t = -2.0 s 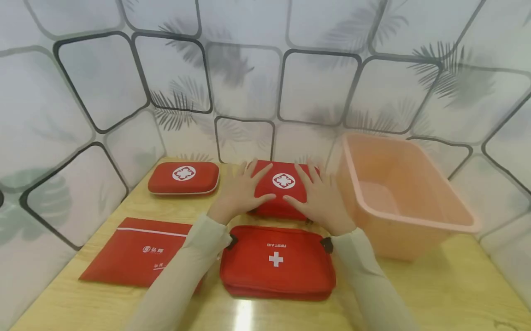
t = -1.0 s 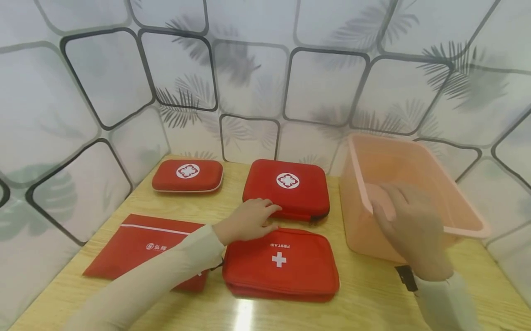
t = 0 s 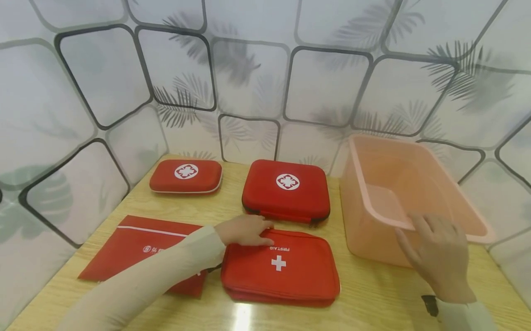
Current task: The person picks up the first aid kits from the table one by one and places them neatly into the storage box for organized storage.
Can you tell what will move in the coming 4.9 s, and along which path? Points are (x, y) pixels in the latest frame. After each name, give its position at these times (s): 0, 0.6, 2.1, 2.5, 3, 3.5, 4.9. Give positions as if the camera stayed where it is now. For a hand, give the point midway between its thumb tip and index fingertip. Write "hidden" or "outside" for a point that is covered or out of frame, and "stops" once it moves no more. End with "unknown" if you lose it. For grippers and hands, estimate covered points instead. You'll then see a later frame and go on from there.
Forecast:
red FIRST AID pouch with white cross: (280, 265) (280, 266) (291, 278) (290, 282) (291, 278) (294, 253) (384, 146)
left hand: (273, 236) (268, 237) (268, 254) (265, 264) (267, 262) (267, 237) (357, 134)

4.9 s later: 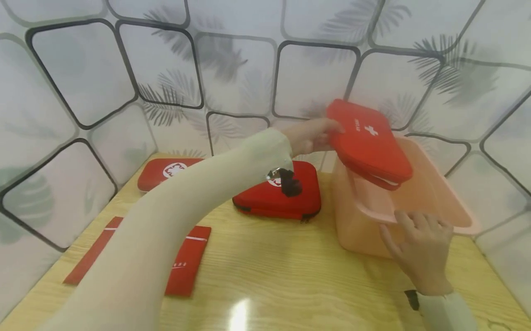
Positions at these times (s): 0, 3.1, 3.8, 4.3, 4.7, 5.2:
red FIRST AID pouch with white cross: (370, 141) hidden (374, 195) stops
right hand: (390, 218) (424, 225) (423, 224) (424, 224) (418, 223) (417, 222)

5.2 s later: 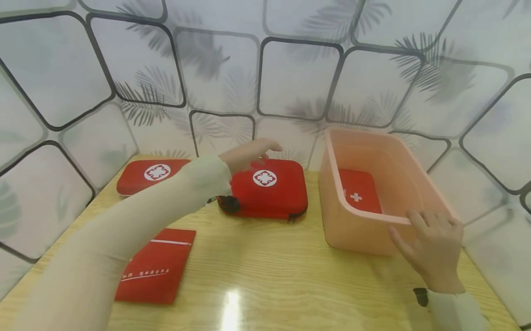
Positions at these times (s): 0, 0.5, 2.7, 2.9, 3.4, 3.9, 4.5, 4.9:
small red hard case with white zipper: (154, 175) (154, 175) (157, 176) (160, 175) (165, 176) (167, 175) (169, 174) (173, 176)
left hand: (281, 149) (232, 155) (126, 170) (129, 172) (132, 175) (137, 176) (140, 178) (149, 174)

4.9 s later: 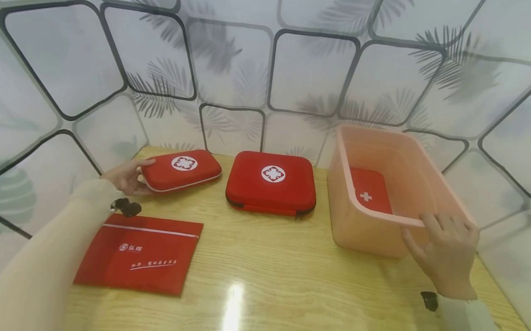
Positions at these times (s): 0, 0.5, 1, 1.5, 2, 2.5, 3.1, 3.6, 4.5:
small red hard case with white zipper: (183, 169) (185, 178) (185, 180) (184, 181) (186, 182) (189, 182) (190, 182) (188, 174) (207, 151)
left hand: (158, 167) (161, 179) unknown

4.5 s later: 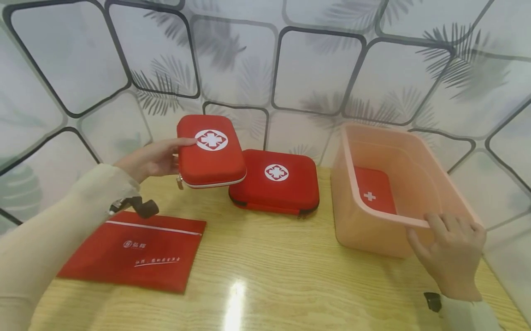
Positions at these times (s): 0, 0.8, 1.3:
small red hard case with white zipper: (211, 150) (285, 137) (349, 137)
left hand: (199, 144) (265, 128) (327, 127)

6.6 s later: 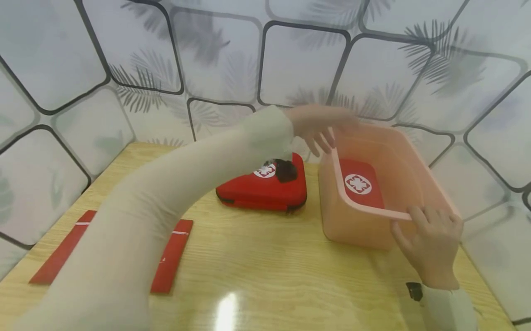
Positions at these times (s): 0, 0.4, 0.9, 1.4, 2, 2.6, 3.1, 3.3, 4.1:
flat red zip pouch with white stripe: (170, 253) (170, 253) (170, 253) (170, 253) (122, 254) (133, 244) (155, 234) (160, 233) (155, 225)

